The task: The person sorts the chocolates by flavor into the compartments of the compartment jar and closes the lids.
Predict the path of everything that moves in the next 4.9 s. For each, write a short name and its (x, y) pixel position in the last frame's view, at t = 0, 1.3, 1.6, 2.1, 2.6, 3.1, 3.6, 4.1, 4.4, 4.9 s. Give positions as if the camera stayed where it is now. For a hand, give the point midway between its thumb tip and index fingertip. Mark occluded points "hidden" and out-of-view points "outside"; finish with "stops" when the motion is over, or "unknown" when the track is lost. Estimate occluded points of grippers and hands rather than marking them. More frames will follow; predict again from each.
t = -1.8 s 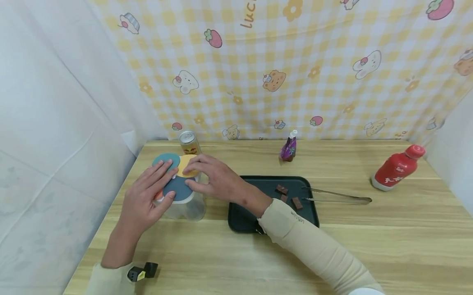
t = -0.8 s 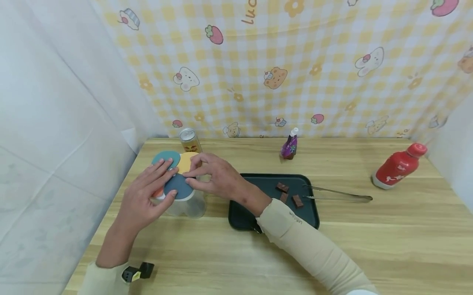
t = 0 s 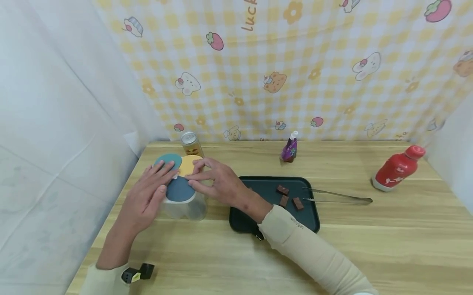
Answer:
left hand: (168, 179) (164, 188) (169, 195) (178, 188) (180, 189) (181, 189) (181, 189) (182, 190) (181, 187) (178, 182)

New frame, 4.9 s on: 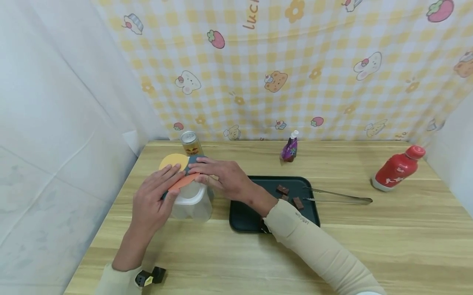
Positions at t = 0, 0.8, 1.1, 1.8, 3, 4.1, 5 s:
metal tongs: (338, 197) (338, 197) (338, 197) (338, 197) (337, 197) (332, 203) (329, 211)
right hand: (188, 176) (189, 174) (201, 171) (284, 181) (338, 202) (338, 211) (334, 221)

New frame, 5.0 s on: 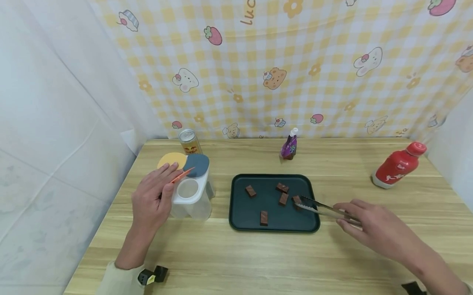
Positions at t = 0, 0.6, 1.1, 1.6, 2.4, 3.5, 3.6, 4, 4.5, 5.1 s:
metal tongs: (329, 211) (329, 210) (329, 210) (329, 207) (270, 187) (222, 187) (224, 187) (222, 188) (223, 188) (262, 190)
brown chocolate piece: (297, 201) (297, 201) (296, 201) (296, 199) (235, 178) (189, 185) (189, 184) hidden hidden hidden
right hand: (334, 219) (336, 219) (337, 218) (338, 215) (282, 194) (235, 190) (235, 190) (234, 191) (236, 190) (269, 193)

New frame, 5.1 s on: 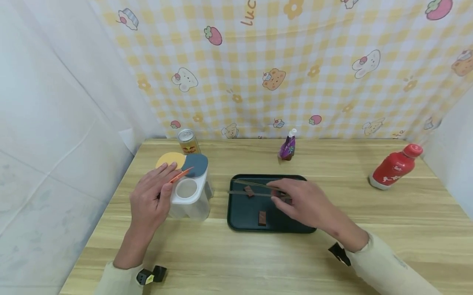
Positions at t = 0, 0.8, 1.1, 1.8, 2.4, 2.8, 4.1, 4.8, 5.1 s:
metal tongs: (262, 190) (276, 196) (276, 197) (277, 196) (276, 188) (266, 185) (231, 192) (233, 192) (248, 194)
brown chocolate piece: (249, 191) (249, 190) (248, 189) (248, 190) (245, 180) (228, 175) hidden hidden hidden
right hand: (268, 194) (283, 201) (282, 201) (283, 200) (284, 194) (275, 191) (239, 197) (241, 197) (254, 197)

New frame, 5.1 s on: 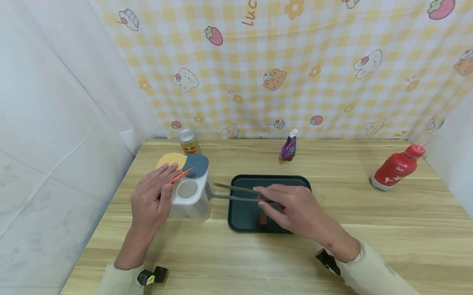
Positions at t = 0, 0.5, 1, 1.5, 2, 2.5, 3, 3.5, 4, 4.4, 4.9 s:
metal tongs: (248, 195) (294, 189) (310, 193) (311, 195) (311, 195) (310, 195) (310, 191) (310, 191) (310, 191) (305, 184) (265, 178)
brown chocolate piece: (282, 188) (282, 188) (282, 188) (281, 188) (281, 188) (282, 188) (278, 188) (280, 188) (280, 188) (272, 177) (229, 175)
right hand: (254, 198) (299, 194) (316, 198) (317, 200) (317, 200) (317, 200) (316, 197) (315, 196) (314, 195) (308, 188) (272, 183)

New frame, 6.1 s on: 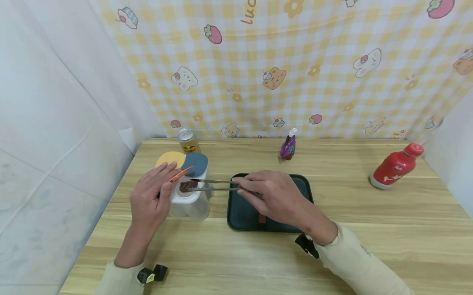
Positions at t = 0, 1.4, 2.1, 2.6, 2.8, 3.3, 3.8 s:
metal tongs: (225, 185) (257, 182) (315, 194) (314, 195) (315, 196) (311, 193) (309, 194)
right hand: (233, 188) (265, 186) (318, 198) (319, 199) (322, 199) (316, 198) (316, 199)

